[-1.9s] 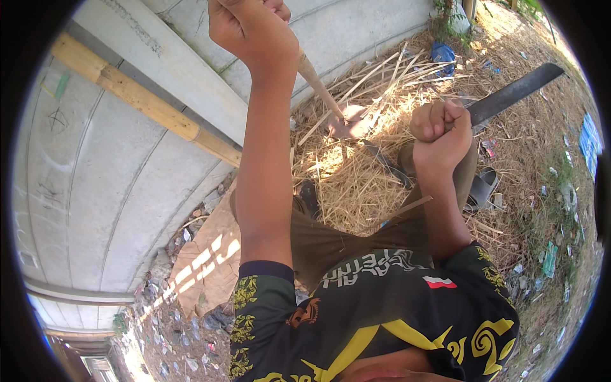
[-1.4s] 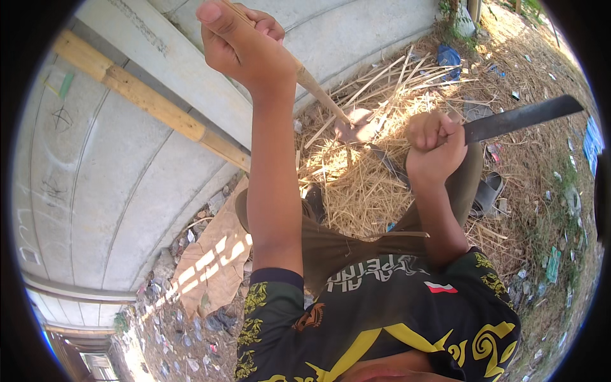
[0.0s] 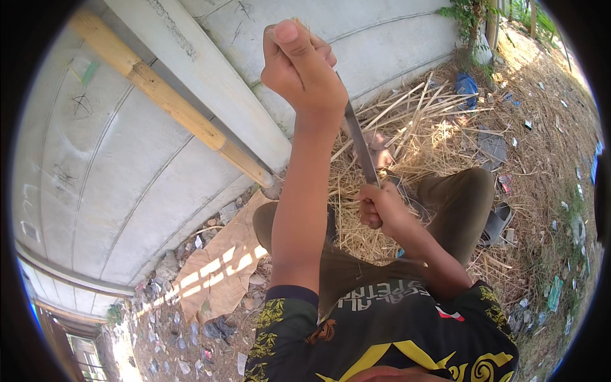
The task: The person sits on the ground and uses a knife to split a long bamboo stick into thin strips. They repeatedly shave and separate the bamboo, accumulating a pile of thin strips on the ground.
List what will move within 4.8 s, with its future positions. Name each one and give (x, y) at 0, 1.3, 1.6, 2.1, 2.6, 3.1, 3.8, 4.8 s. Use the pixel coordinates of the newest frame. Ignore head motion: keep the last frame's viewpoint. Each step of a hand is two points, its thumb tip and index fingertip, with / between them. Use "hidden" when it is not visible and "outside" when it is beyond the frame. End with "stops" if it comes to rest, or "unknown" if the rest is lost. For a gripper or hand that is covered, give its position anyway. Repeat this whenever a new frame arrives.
long bamboo stick: (347, 127) (354, 127) (344, 132) (337, 117) (355, 131) (353, 130) (351, 129) (372, 125)
long dark knife: (363, 153) (378, 152) (475, 113) (509, 140) (447, 133) (371, 149) (370, 153) (368, 135)
left hand: (247, 33)/(288, 50) (290, 18)/(321, 38) (276, 26)/(309, 42) (243, 42)/(283, 51) (270, 30)/(308, 45) (293, 15)/(326, 38) (279, 15)/(316, 41) (313, 16)/(340, 50)
right hand: (377, 176)/(390, 188) (377, 192)/(390, 201) (438, 147)/(448, 164) (463, 137)/(468, 158) (384, 161)/(392, 171) (366, 184)/(381, 188) (366, 190)/(376, 196) (363, 177)/(373, 185)

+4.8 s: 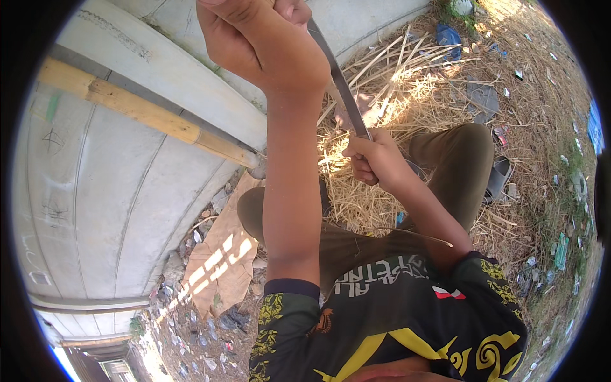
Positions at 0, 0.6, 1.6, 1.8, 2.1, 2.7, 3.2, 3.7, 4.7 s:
long bamboo stick: (335, 94) (338, 71) (297, 88) (280, 111) (239, 127) (195, 178) (182, 184) (175, 181) (315, 77)
long dark knife: (347, 100) (351, 114) (313, 114) (336, 115) (286, 132) (296, 140) (316, 128) (362, 115) (339, 108)
left hand: outside/(276, 1) (166, 28)/(242, 7) (104, 144)/(177, 72) (102, 196)/(149, 132) (57, 239)/(87, 182) (45, 291)/(55, 264) unknown
right hand: (348, 148)/(360, 156) (349, 158)/(356, 165) (330, 143)/(333, 143) (339, 158)/(340, 162) (316, 159)/(320, 154) (328, 163)/(334, 158) (340, 160)/(346, 159) (354, 138)/(359, 143) (334, 148)/(343, 157)

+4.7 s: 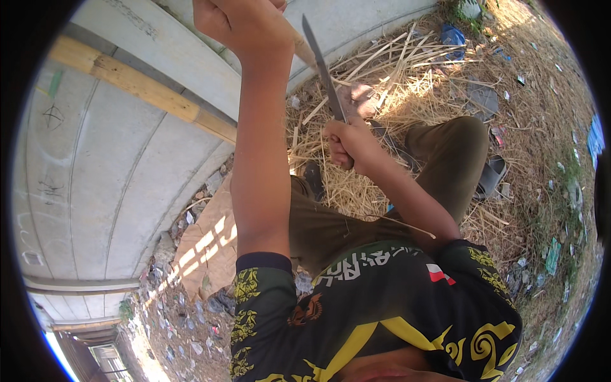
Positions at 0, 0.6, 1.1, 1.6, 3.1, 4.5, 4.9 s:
long bamboo stick: (305, 53) (278, 76) (326, 59) (316, 79) (313, 60) (325, 61) (333, 67)
long dark knife: (330, 91) (388, 95) (393, 95) (396, 98) (393, 74) (345, 99) (342, 104)
left hand: outside outside outside (98, 117)/(220, 27) outside outside outside
right hand: (325, 129)/(333, 138) (379, 132)/(388, 141) (385, 135)/(392, 144) (386, 136)/(395, 147) (368, 120)/(378, 131) (346, 143)/(356, 147) (347, 140)/(353, 145)

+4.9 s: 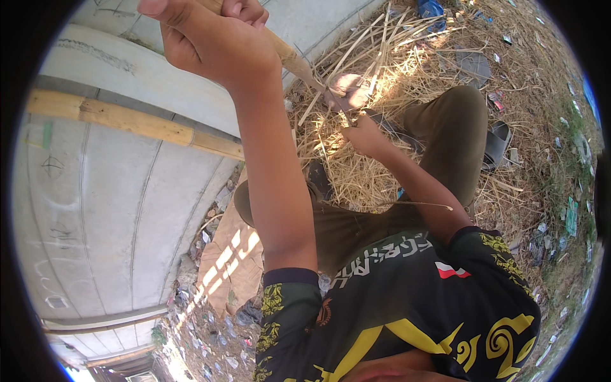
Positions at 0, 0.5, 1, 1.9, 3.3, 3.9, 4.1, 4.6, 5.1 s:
long bamboo stick: (298, 65) (269, 68) (258, 73) (272, 76) (251, 117) (252, 110) (250, 119) (252, 104) (238, 106)
long dark knife: (334, 98) (338, 109) (280, 87) (314, 98) (320, 105) (328, 104) (322, 107) (326, 110) (281, 110)
left hand: (139, 13)/outside (95, 84)/(160, 37) (90, 114)/(145, 64) (94, 114)/(155, 63) (85, 176)/(124, 167) (117, 120)/(127, 162) (121, 141)/(130, 175) (113, 104)/(118, 144) (113, 108)/(115, 140)
right hand: (346, 133)/(353, 137) (347, 129)/(353, 133) (308, 132)/(314, 140) (325, 128)/(334, 136) (333, 134)/(337, 139) (344, 136)/(348, 139) (337, 141)/(338, 147) (341, 131)/(346, 136) (306, 131)/(310, 132)

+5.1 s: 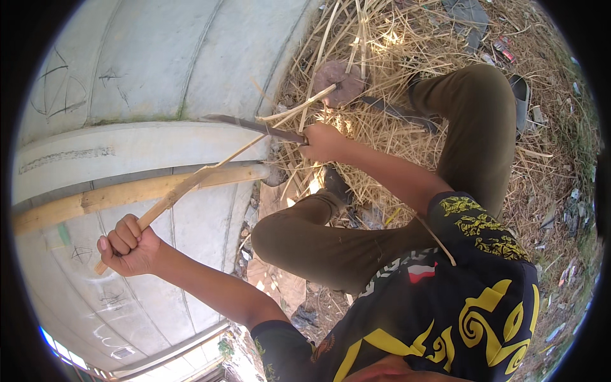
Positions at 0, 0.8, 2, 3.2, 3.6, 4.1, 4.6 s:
long bamboo stick: (215, 168) (202, 246) (201, 240) (191, 244) (168, 242) (178, 257) (190, 288)
long dark knife: (272, 132) (297, 150) (293, 128) (311, 113) (267, 153) (295, 132) (358, 105)
left hand: (103, 236)/(120, 257) (120, 364)/(134, 366) (111, 360)/(130, 374) (112, 373)/(117, 379) (92, 375)/outside outside outside
right hand: (304, 147)/(310, 145) (336, 166)/(341, 164) (332, 143)/(343, 141) (334, 130)/(340, 125) (311, 150)/(318, 139) (321, 149)/(324, 155) (371, 108)/(375, 117)

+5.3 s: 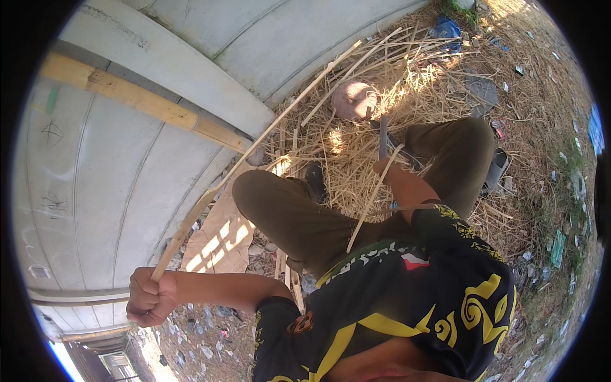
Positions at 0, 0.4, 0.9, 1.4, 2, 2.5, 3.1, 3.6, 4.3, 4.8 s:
long bamboo stick: (239, 164) (267, 166) (274, 107) (347, 43) (298, 53) (272, 48) (309, 120) (316, 113) (317, 103) (308, 101)
left hand: (130, 318)/(149, 309) (168, 343)/(180, 326) (163, 201)/(175, 193) outside outside unknown
right hand: (365, 169)/(372, 170) (368, 70)/(342, 83) (383, 42)/(377, 45) (348, 47)/(340, 43) (374, 45)/(363, 50) (358, 64)/(352, 72) (346, 57)/(332, 69) (355, 53)/(348, 57) (360, 53)/(355, 59) (358, 51)/(353, 56)

